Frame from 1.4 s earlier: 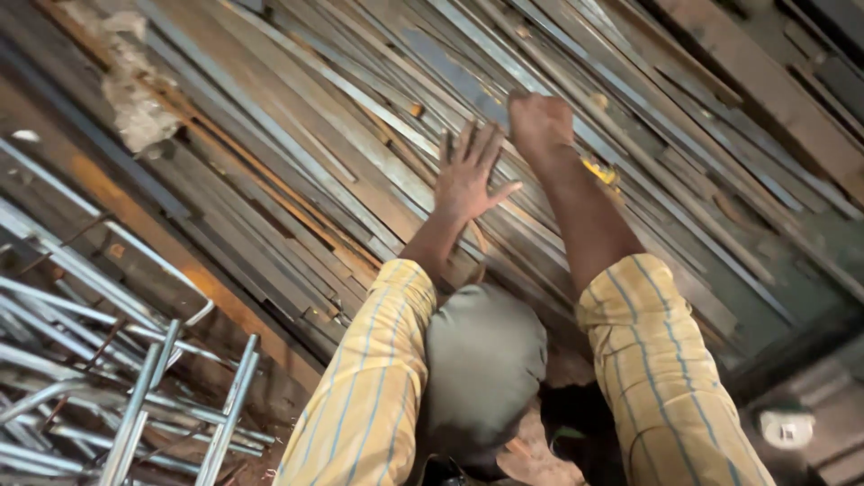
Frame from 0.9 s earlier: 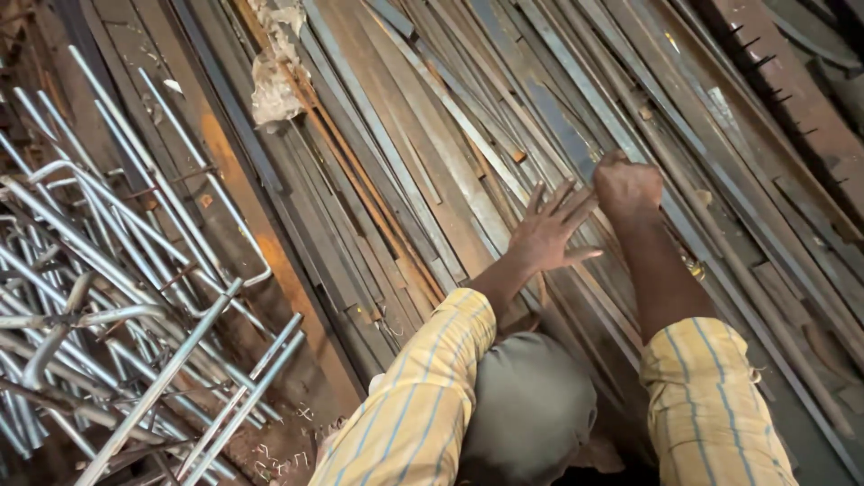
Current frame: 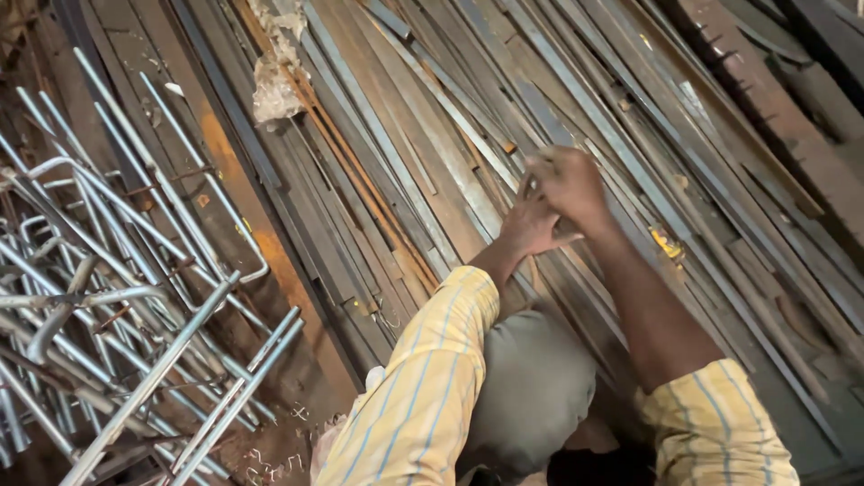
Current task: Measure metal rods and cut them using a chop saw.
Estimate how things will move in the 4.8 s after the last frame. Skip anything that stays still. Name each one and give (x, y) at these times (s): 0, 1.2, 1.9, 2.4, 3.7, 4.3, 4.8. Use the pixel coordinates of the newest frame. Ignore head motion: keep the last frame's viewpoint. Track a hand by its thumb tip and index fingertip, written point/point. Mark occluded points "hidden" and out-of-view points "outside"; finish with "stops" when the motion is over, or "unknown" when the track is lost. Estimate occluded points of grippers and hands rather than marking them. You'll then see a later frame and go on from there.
long square metal rod: (540, 182) (656, 392) outside outside (781, 390) (784, 407) (781, 404)
left hand: (578, 242)/(572, 194) (572, 215)/(569, 171) outside (651, 265)/(643, 241) (807, 412)/(772, 376) (816, 440)/(778, 400) (816, 443)/(781, 403)
right hand: (530, 162)/(535, 158) outside outside outside outside outside outside

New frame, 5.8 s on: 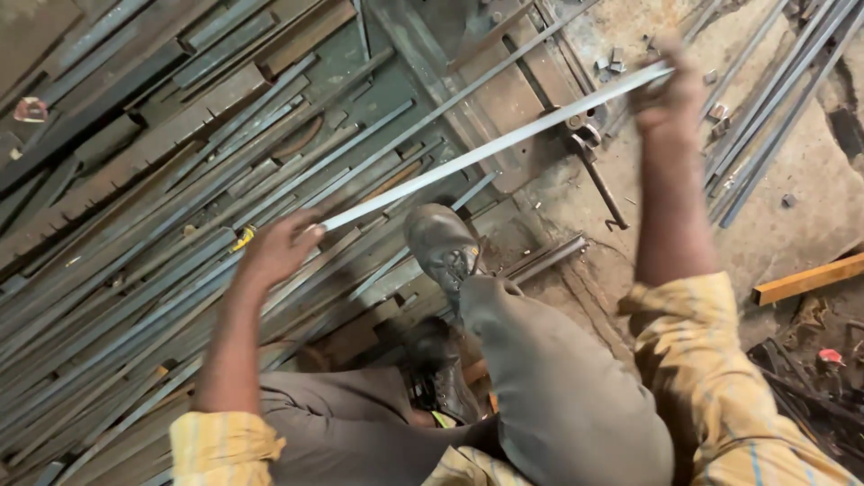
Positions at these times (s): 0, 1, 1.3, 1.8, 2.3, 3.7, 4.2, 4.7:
white tape measure: (300, 235) (233, 265) (358, 211) (426, 178) (420, 179) (417, 177) (414, 178) (374, 164)
left hand: (325, 230)/(320, 211) (256, 264)/(245, 252) (385, 204)/(371, 201) (458, 164)/(439, 167) (452, 165)/(434, 171) (447, 162)/(429, 168) (442, 164)/(425, 165) (391, 152)/(387, 154)
right hand: (661, 52)/(646, 61) outside outside (648, 0)/outside (633, 11)/(640, 6) (632, 3)/outside (624, 9)/outside (596, 83)/(611, 41)

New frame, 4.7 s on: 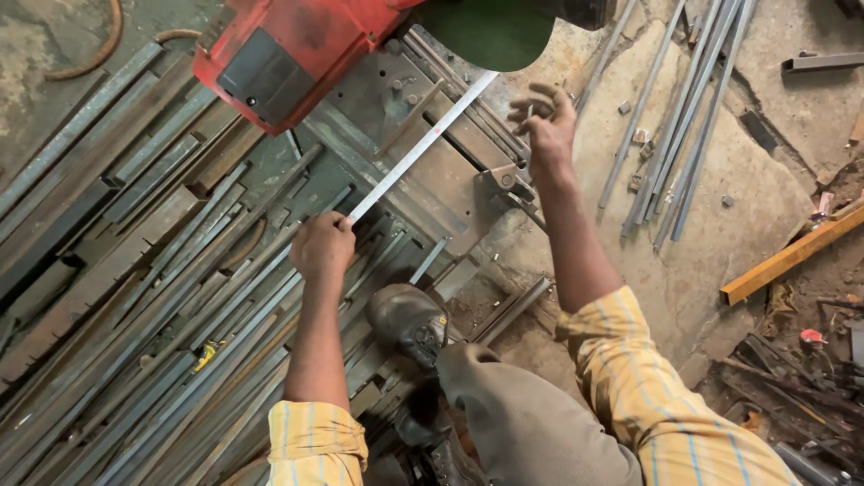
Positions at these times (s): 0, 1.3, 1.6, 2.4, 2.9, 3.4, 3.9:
white tape measure: (333, 232) (318, 229) (318, 230) (376, 229) (373, 243) (376, 240) (396, 218)
white chalk stick: (529, 112) (398, 167) (399, 164) (424, 168) (439, 170) stops
left hand: (346, 219)/(343, 222) (331, 222)/(315, 218) (333, 223)/(315, 218) (397, 220)/(378, 228) (391, 233)/(370, 244) (394, 230)/(371, 243) (410, 202)/(380, 205)
right hand: (526, 124)/(531, 85) (400, 167)/(395, 162) (405, 162)/(398, 159) (485, 128)/(453, 132) (489, 125)/(474, 136) (477, 143)/(463, 153) (430, 182)/(410, 198)

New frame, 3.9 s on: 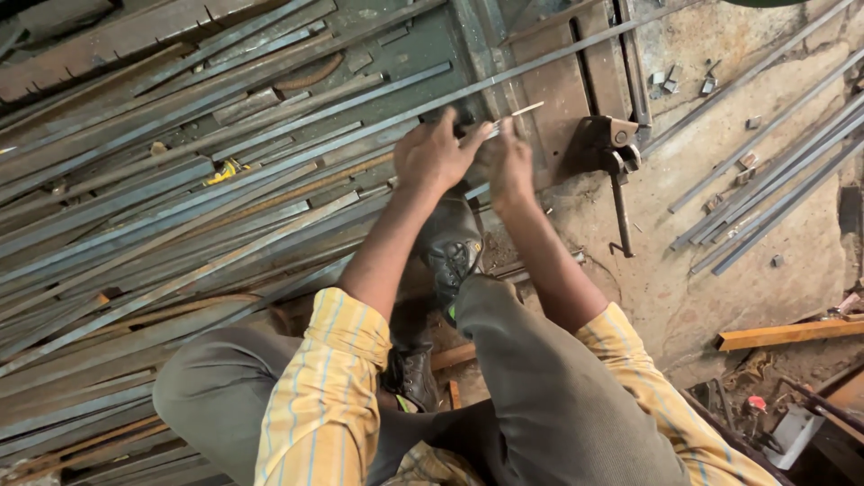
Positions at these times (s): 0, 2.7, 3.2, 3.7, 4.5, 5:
long square metal rod: (324, 146) (277, 119) (280, 120) (280, 125) (256, 142) (267, 148)
white tape measure: (459, 142) (488, 169) stops
red chop saw head: hidden hidden hidden (618, 219) (502, 77) (510, 81)
left hand: (491, 130)/(452, 121) (337, 89)/(314, 81) (339, 94)/(319, 86) (335, 103)/(320, 100) (317, 178)/(273, 129) (313, 173)/(281, 130)

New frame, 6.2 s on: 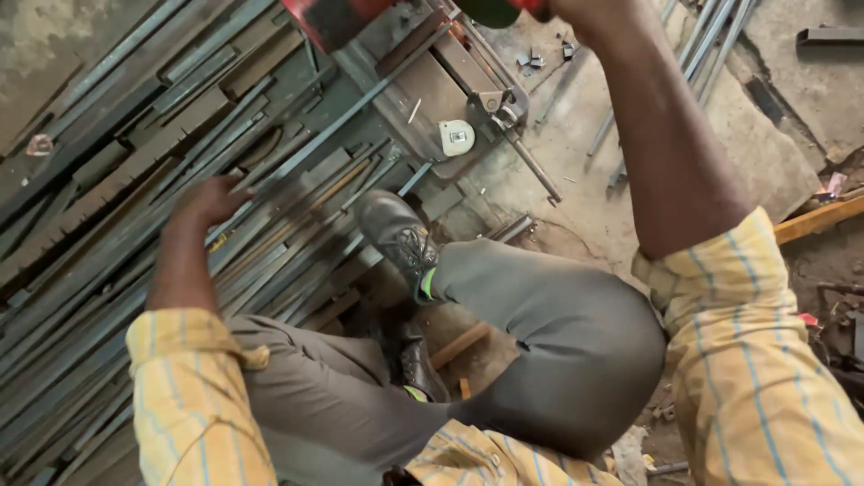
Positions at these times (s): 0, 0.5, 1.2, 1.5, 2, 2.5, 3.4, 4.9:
long square metal rod: (250, 193) (255, 207) (201, 261) (223, 256) (241, 240) (265, 215) (255, 221) (379, 114)
white tape measure: (456, 136) (456, 136) (456, 136) (456, 136) hidden hidden (457, 148) (365, 209)
white chalk stick: (414, 111) (414, 111) (414, 111) (414, 111) (438, 109) hidden hidden hidden
red chop saw head: (365, 14) outside stops
short cut metal rod piece: hidden hidden (577, 57) (634, 69) (680, 23) stops
left hand: (255, 194)/(236, 178) (256, 214)/(244, 204) (181, 274)/(166, 268) (147, 317)/(144, 317) (166, 291)/(161, 304) (247, 236)/(242, 241) (189, 287)/(181, 291) (388, 217)/(382, 189)

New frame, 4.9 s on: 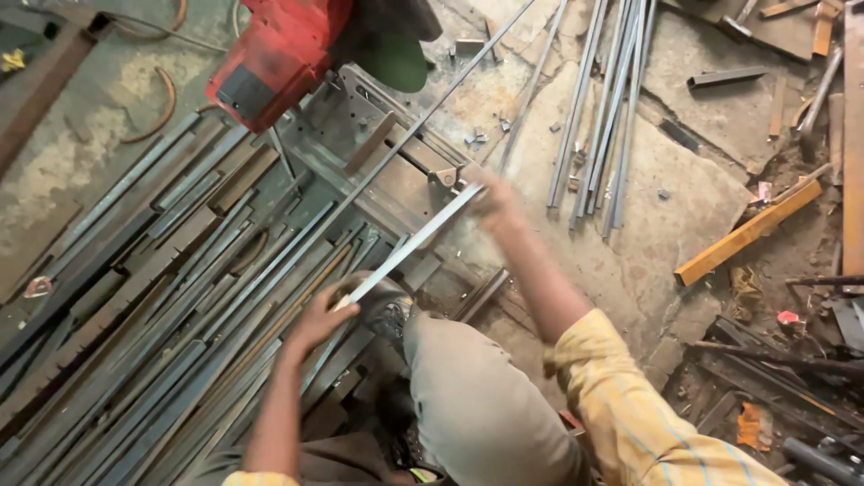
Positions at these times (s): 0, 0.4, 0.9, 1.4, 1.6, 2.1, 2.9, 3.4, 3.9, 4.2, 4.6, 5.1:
white tape measure: (337, 305) (277, 350) (339, 273) (321, 289) (350, 262) (352, 256) (333, 248) (287, 263) (278, 266) stops
white chalk stick: hidden hidden hidden hidden hidden hidden hidden (410, 160) (335, 208) (327, 213) (325, 214) hidden
left hand: (358, 309)/(353, 282) (299, 345)/(286, 336) (359, 266)/(340, 248) (338, 283)/(328, 282) (371, 250)/(360, 251) (373, 243)/(362, 245) (350, 241)/(338, 235) (298, 255)/(287, 252) (291, 257)/(281, 259) stops
right hand: (474, 173)/(470, 173) (603, 86)/(599, 89) (441, 166)/(435, 164) (521, 75)/(520, 71) (506, 84)/(509, 73) (491, 92)/(501, 76) (478, 100)/(485, 89) (417, 160)/(412, 148) (347, 210)/(341, 203) (339, 214)/(334, 209) (337, 213)/(331, 209) (400, 196)/(397, 189)

